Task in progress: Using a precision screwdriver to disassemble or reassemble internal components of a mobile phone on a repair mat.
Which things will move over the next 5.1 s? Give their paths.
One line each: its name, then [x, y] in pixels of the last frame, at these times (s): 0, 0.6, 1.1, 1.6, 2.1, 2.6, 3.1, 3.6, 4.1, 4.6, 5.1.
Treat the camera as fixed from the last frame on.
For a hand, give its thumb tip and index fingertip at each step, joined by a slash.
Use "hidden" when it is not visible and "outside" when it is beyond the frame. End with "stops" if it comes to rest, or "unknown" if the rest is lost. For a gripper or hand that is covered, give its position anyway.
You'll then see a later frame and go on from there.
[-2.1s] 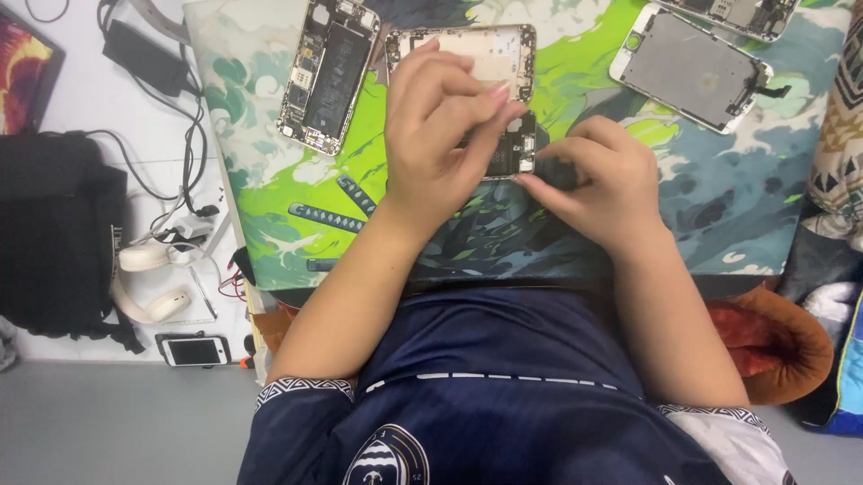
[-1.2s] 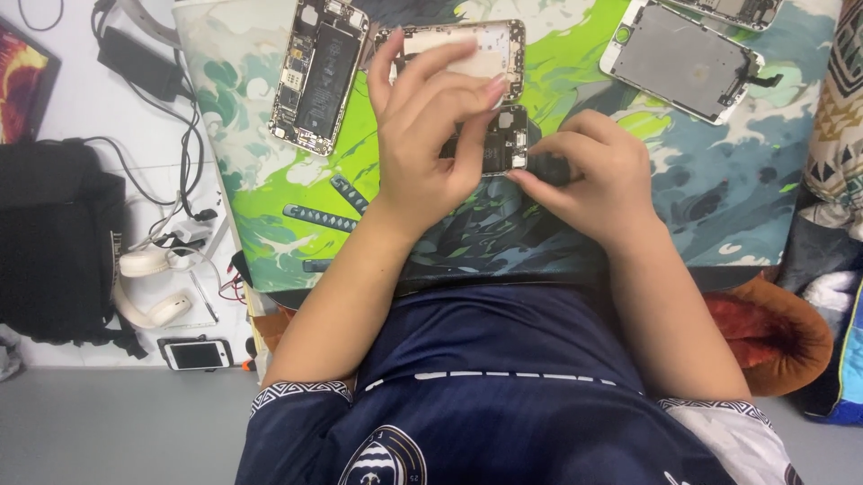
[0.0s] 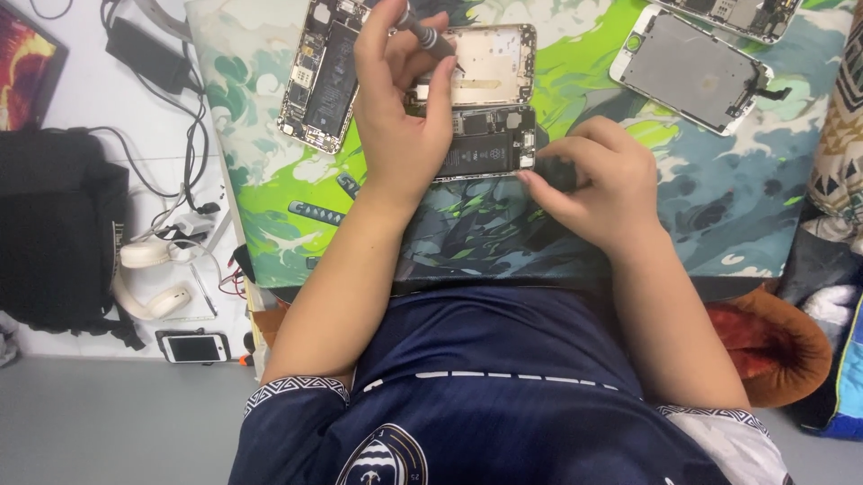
gray precision screwdriver: [429, 39] [445, 44] [500, 99] [518, 120] [521, 125] [515, 119] [507, 115] [439, 74] [452, 89] hidden hidden
left hand: [446, 61]/[401, 6] [461, 69]/[433, 13] [524, 126]/[487, 66] [536, 145]/[513, 91] [535, 145]/[520, 86] [531, 144]/[504, 91] [526, 140]/[497, 86] [452, 92]/[425, 36] [463, 104]/[447, 51] [470, 104]/[485, 97] [459, 97]/[483, 100]
right hand: [523, 169]/[542, 158] [531, 158]/[542, 152] [528, 144]/[542, 134] [539, 145]/[542, 148] [537, 149]/[543, 142] [535, 145]/[541, 147] [531, 153]/[543, 137] [523, 179]/[547, 167] [524, 173]/[544, 167] [575, 325]/[574, 333] [552, 396]/[551, 404]

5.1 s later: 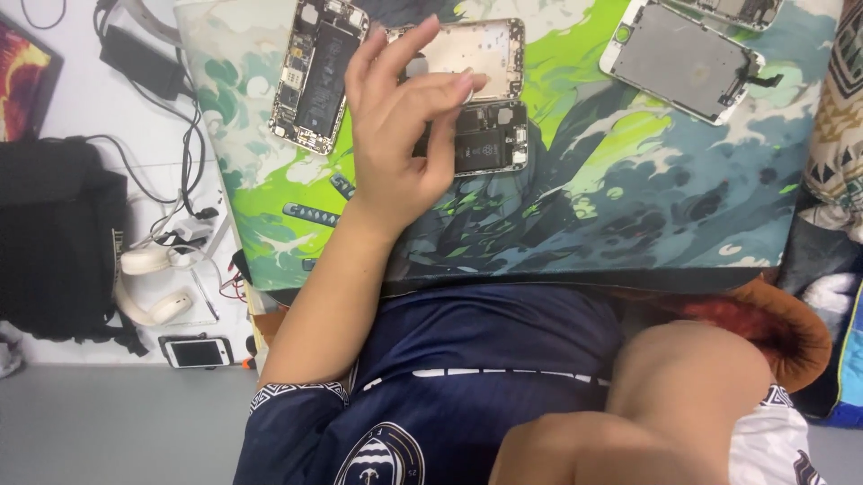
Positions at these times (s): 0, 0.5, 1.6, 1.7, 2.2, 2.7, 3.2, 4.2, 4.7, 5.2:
gray precision screwdriver: hidden hidden hidden hidden hidden [438, 74] [403, 36] [452, 78] [489, 107] [490, 111]
left hand: [449, 94]/[472, 95] [460, 98]/[475, 102] [445, 97]/[447, 104] [447, 100]/[449, 112] [456, 102]/[462, 109] [453, 95]/[430, 49] [420, 57]/[375, 2] [473, 100]/[433, 46] [509, 129]/[469, 76] [507, 130]/[468, 80]
right hand: [547, 391]/[547, 399] [517, 442]/[516, 453] [516, 412]/outside [529, 303]/[538, 472] [571, 386]/outside [592, 203]/[582, 221] [563, 115]/[555, 115] [515, 132]/[524, 119] [514, 133]/[520, 139] [513, 135]/[520, 140]

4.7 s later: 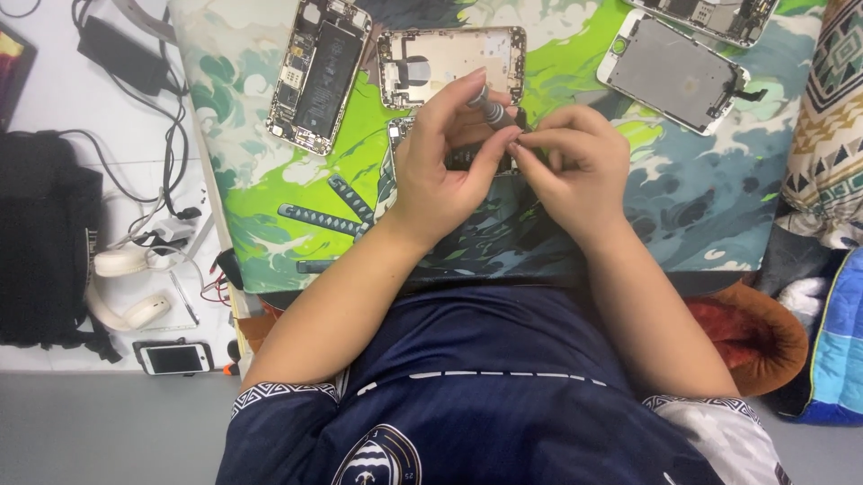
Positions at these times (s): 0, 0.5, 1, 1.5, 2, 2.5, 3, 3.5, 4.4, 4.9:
gray precision screwdriver: [495, 113] [495, 117] [457, 87] [468, 93] [467, 94] [494, 117] [502, 117] [477, 96] [426, 55] [424, 41]
left hand: [512, 135]/[478, 82] [510, 135]/[477, 85] [475, 98]/[417, 43] [489, 107]/[433, 51] [489, 108]/[433, 52] [506, 137]/[494, 92] [513, 134]/[507, 90] [538, 136]/[550, 146] [435, 71]/[390, 16] [433, 59]/[399, 11]
right hand: [514, 138]/[519, 145] [512, 141]/[519, 146] [507, 145]/[522, 142] [513, 139]/[522, 143] [509, 142]/[521, 133] [511, 184]/[535, 143] [507, 170]/[535, 152] [519, 164]/[548, 153] [526, 175]/[534, 151] [582, 148]/[577, 163]

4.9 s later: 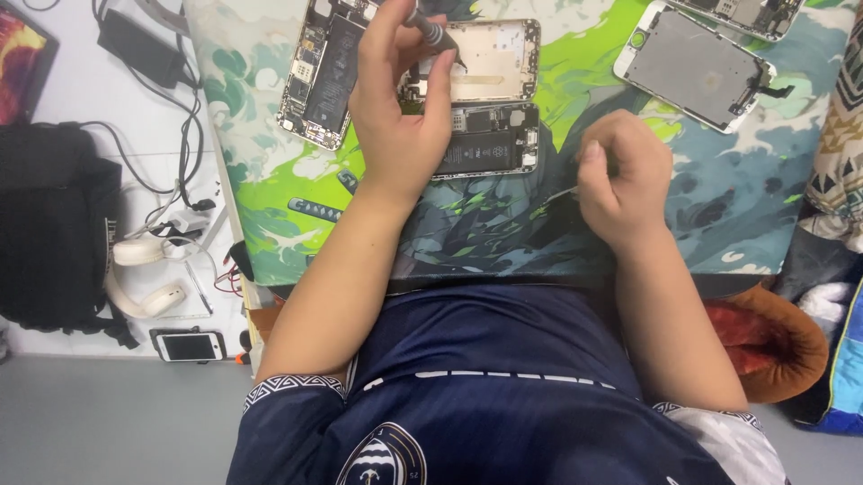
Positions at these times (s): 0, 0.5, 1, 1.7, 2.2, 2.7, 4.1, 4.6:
gray precision screwdriver: [433, 34] [442, 49] [503, 100] [497, 103] [501, 105] [507, 110] [526, 117] [533, 126]
left hand: [442, 53]/[407, 3] [463, 68]/[407, 12] [527, 125]/[482, 73] [521, 127]/[472, 72] [522, 128]/[475, 77] [529, 131]/[489, 82] [537, 135]/[529, 93] [541, 141]/[540, 103]
right hand: [595, 145]/[589, 161] [540, 139]/[546, 135] [536, 131]/[541, 130] [534, 133]/[545, 134] [534, 133]/[543, 137] [536, 134]/[543, 134] [543, 147]/[555, 151] [534, 160]/[548, 168]

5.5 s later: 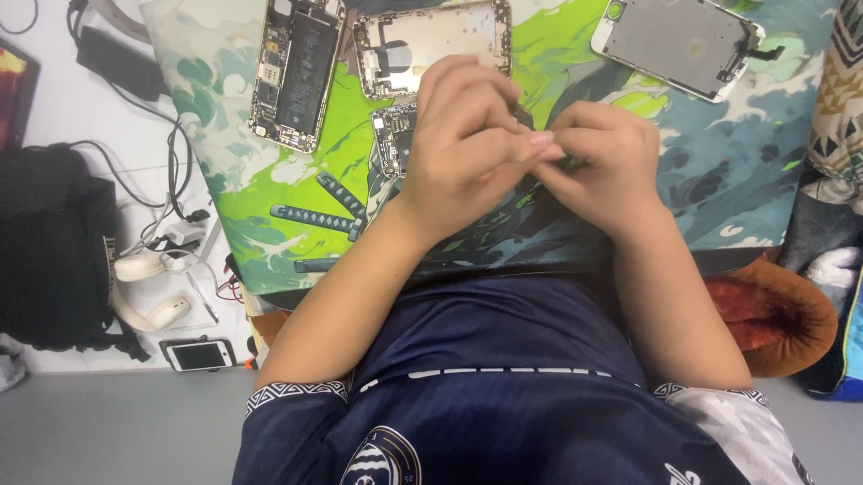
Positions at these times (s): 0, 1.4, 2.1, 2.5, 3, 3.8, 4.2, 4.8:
gray precision screwdriver: hidden [469, 96] [473, 104] [479, 102] [480, 103] [480, 105] [485, 141] [498, 139]
left hand: [561, 145]/[546, 153] [495, 125]/[434, 57] [499, 130]/[438, 67] [506, 130]/[444, 63] [506, 130]/[444, 65] [506, 133]/[447, 67] [502, 157]/[483, 118] [507, 155]/[504, 116]
right hand: [527, 138]/[556, 160] [529, 139]/[541, 146] [518, 149]/[535, 134] [523, 139]/[533, 143] [522, 141]/[533, 141] [525, 142]/[532, 142] [561, 113]/[560, 116] [530, 127]/[539, 129]

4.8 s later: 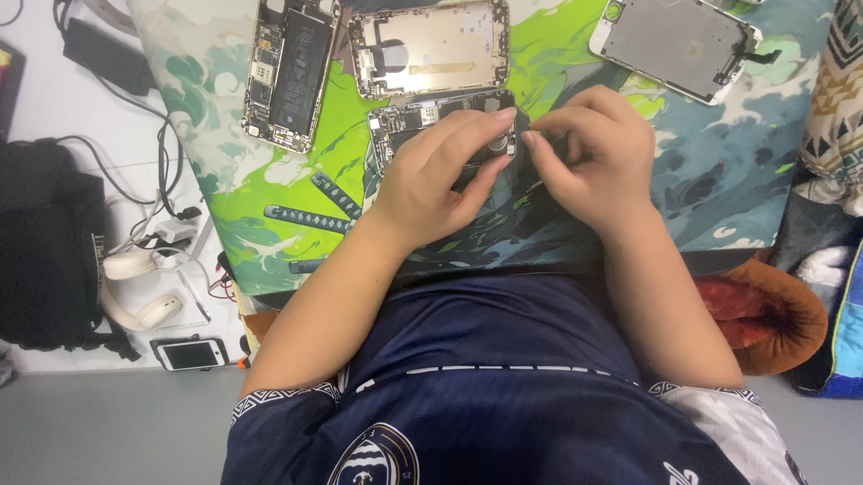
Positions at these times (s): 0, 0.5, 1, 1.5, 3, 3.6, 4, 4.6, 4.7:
gray precision screwdriver: [498, 141] [497, 142] hidden hidden [430, 75] [479, 98] stops
left hand: [506, 157]/[504, 118] [508, 157]/[507, 118] [525, 180]/[530, 185] [516, 168]/[526, 180] [453, 96]/[384, 38] [503, 124]/[454, 61] stops

